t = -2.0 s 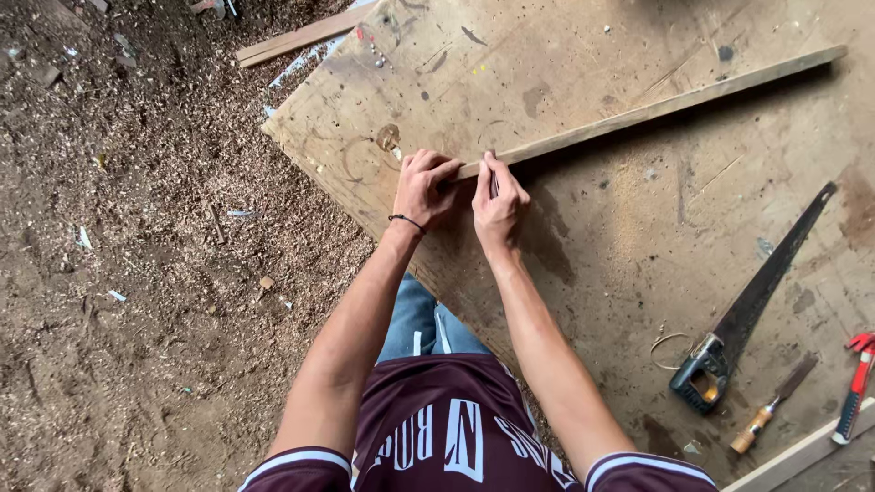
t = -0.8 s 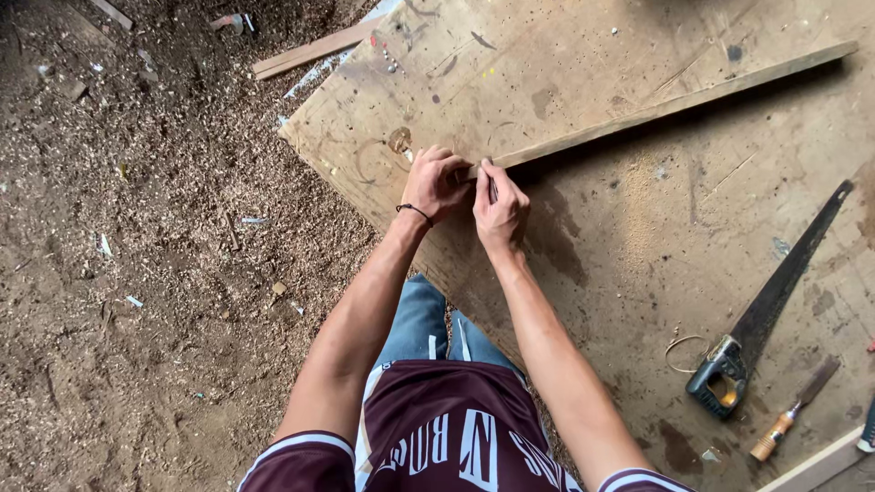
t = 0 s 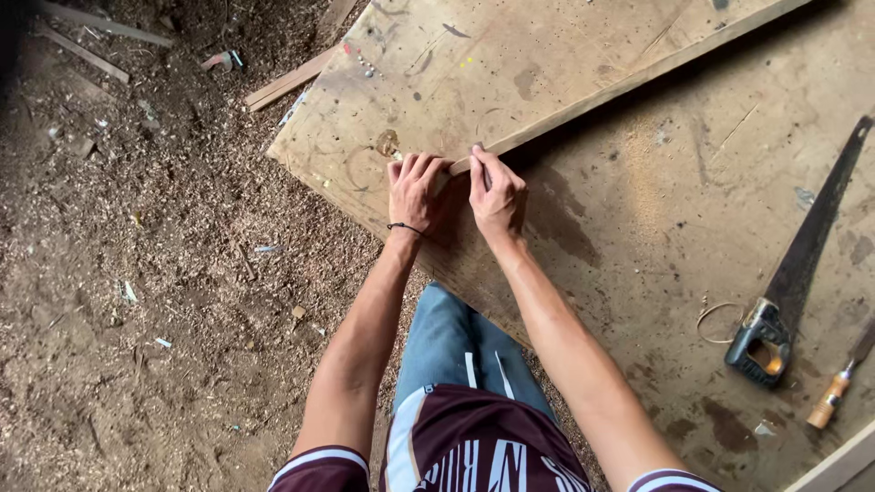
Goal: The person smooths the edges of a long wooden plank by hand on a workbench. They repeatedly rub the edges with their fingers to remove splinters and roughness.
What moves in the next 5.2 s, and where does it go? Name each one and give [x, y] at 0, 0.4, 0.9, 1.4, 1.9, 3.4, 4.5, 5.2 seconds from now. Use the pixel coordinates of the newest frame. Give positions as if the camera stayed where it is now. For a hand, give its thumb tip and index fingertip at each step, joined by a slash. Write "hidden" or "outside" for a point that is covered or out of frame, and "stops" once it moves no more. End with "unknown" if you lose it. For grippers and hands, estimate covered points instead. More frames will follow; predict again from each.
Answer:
long wooden plank: [640, 77] [635, 94] [607, 102] [605, 101] [605, 95] [584, 102] [576, 98] [573, 100]
right hand: [476, 158]/[478, 151] [479, 160]/[480, 156] [470, 155]/[472, 148] [462, 163]/[464, 156] [455, 168]/[455, 161] [457, 162]/[456, 152] stops

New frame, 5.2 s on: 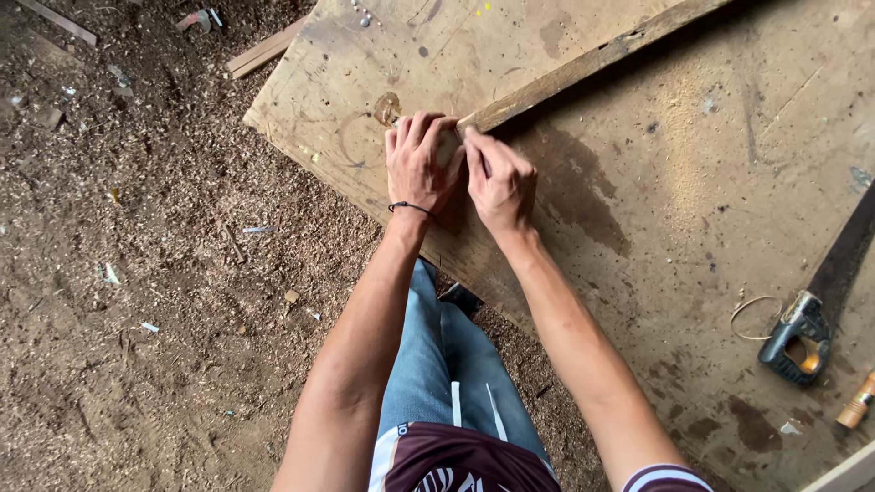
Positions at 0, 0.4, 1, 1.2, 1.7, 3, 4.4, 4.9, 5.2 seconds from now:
right hand: [470, 135]/[470, 122] [474, 125]/[474, 113] [475, 124]/[475, 112] [477, 131]/[476, 118] [480, 125]/[479, 113] [492, 114]/[492, 103] [496, 120]/[494, 109] [501, 107]/[502, 98] [503, 105]/[507, 98]

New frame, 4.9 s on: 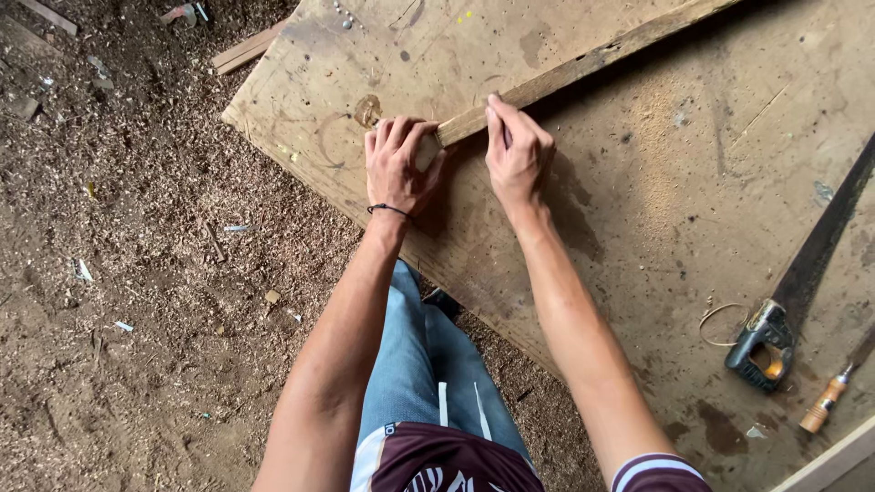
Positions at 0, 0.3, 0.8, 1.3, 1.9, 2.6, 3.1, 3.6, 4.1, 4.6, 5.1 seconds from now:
long wooden plank: [593, 60] [591, 69] [607, 55] [611, 49] [627, 37] [625, 41] [639, 35] [634, 42] [632, 53] [622, 57] [629, 55]
left hand: [443, 154]/[434, 124] [444, 156]/[436, 128] [453, 161]/[437, 126] [473, 148]/[461, 122] [474, 148]/[463, 120] [474, 152]/[462, 124] [475, 153]/[463, 126] [475, 155]/[463, 129] [470, 161]/[462, 130] stops
right hand: [493, 112]/[494, 102] [495, 109]/[499, 102] [498, 108]/[500, 94] [489, 125]/[490, 111] [493, 126]/[494, 109] [506, 123]/[507, 109] [508, 126]/[510, 110] [515, 122]/[518, 107] [521, 122]/[524, 106] [524, 118]/[528, 101] [528, 116]/[533, 100]

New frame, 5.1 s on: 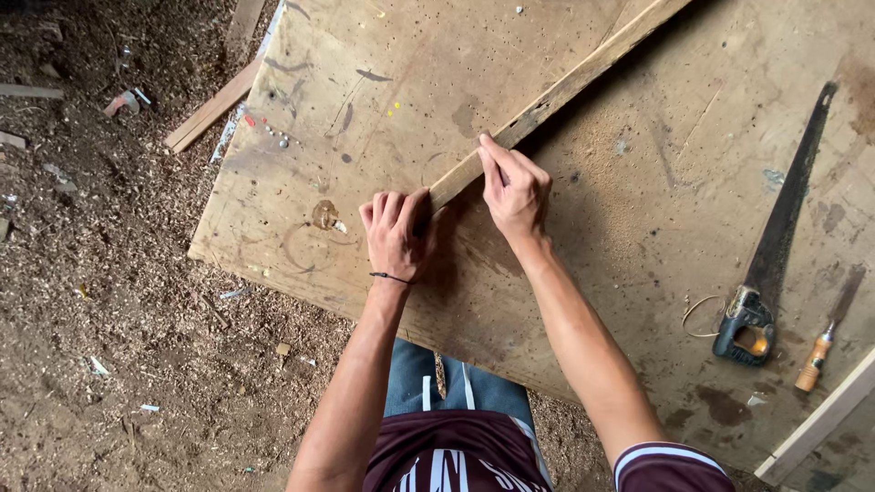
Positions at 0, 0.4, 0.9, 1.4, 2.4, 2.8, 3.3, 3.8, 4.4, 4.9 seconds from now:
long wooden plank: [566, 89] [568, 78] [572, 74] [576, 64] [594, 61] [580, 74] [590, 68] [588, 70] [588, 56] [575, 64]
right hand: [485, 157]/[486, 141] [492, 155]/[492, 140] [497, 145]/[498, 131] [501, 138]/[501, 124] [514, 139]/[515, 124] [517, 132]/[518, 119] [516, 129]/[517, 115] [500, 148]/[501, 136] [491, 150]/[491, 135] [481, 139]/[480, 126]

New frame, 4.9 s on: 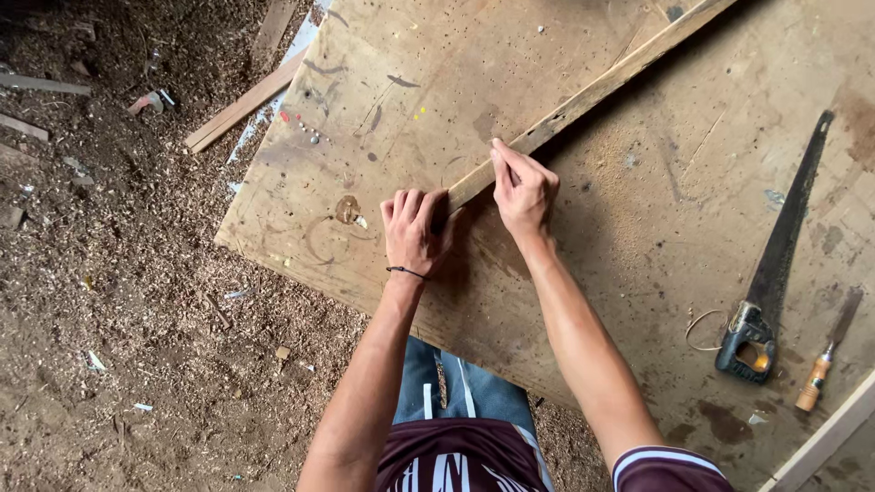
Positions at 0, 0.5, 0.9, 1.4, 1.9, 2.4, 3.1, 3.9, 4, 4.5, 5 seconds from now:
long wooden plank: [591, 94] [593, 90] [594, 88] [589, 92] [589, 84] [582, 95] [571, 97] [561, 99] [559, 96] stops
left hand: [455, 214]/[442, 190] [456, 211]/[443, 187] [459, 209]/[444, 187] [458, 209]/[445, 185] [455, 209]/[442, 185] [477, 208]/[454, 169] [481, 182]/[471, 158] [474, 182]/[464, 160] [475, 180]/[464, 157] [472, 183]/[462, 158] [474, 177]/[463, 152]
right hand: [497, 157]/[497, 146] [487, 182]/[488, 167] [489, 178]/[489, 167] [482, 173]/[480, 162] [495, 162]/[494, 149] [494, 168]/[498, 150] [509, 145]/[512, 130] [497, 157]/[497, 141] [499, 159]/[499, 145] [501, 137]/[503, 121] [504, 151]/[507, 134]

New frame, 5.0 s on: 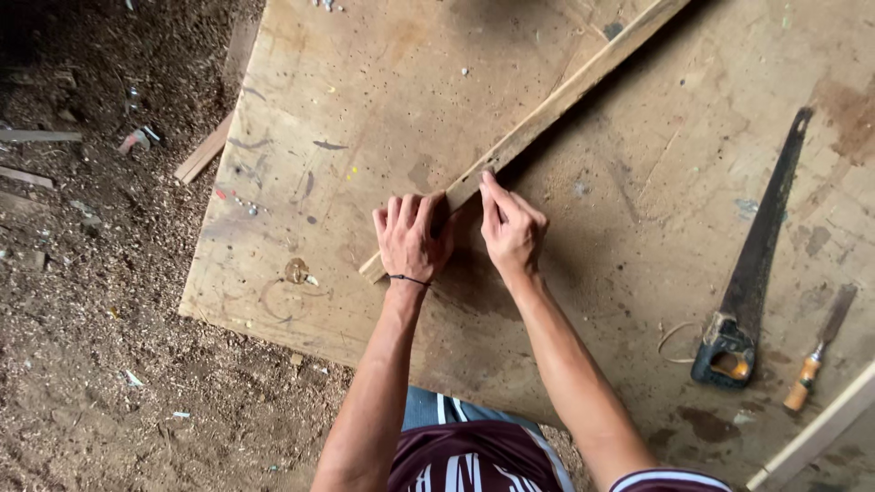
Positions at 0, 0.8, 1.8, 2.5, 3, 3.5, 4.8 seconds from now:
long wooden plank: [535, 123] [539, 121] [544, 113] [547, 111] [551, 112] [554, 106] [528, 118]
left hand: [454, 212]/[440, 191] [457, 212]/[441, 191] [458, 210]/[439, 190] [458, 207]/[443, 187] [460, 209]/[444, 187] [457, 208]/[433, 169] [467, 191]/[461, 163]
right hand: [486, 180]/[487, 163] [499, 154]/[495, 150] [491, 167]/[491, 152] [501, 159]/[503, 147] [488, 159]/[490, 146] [465, 192]/[466, 181] [494, 152]/[498, 130]

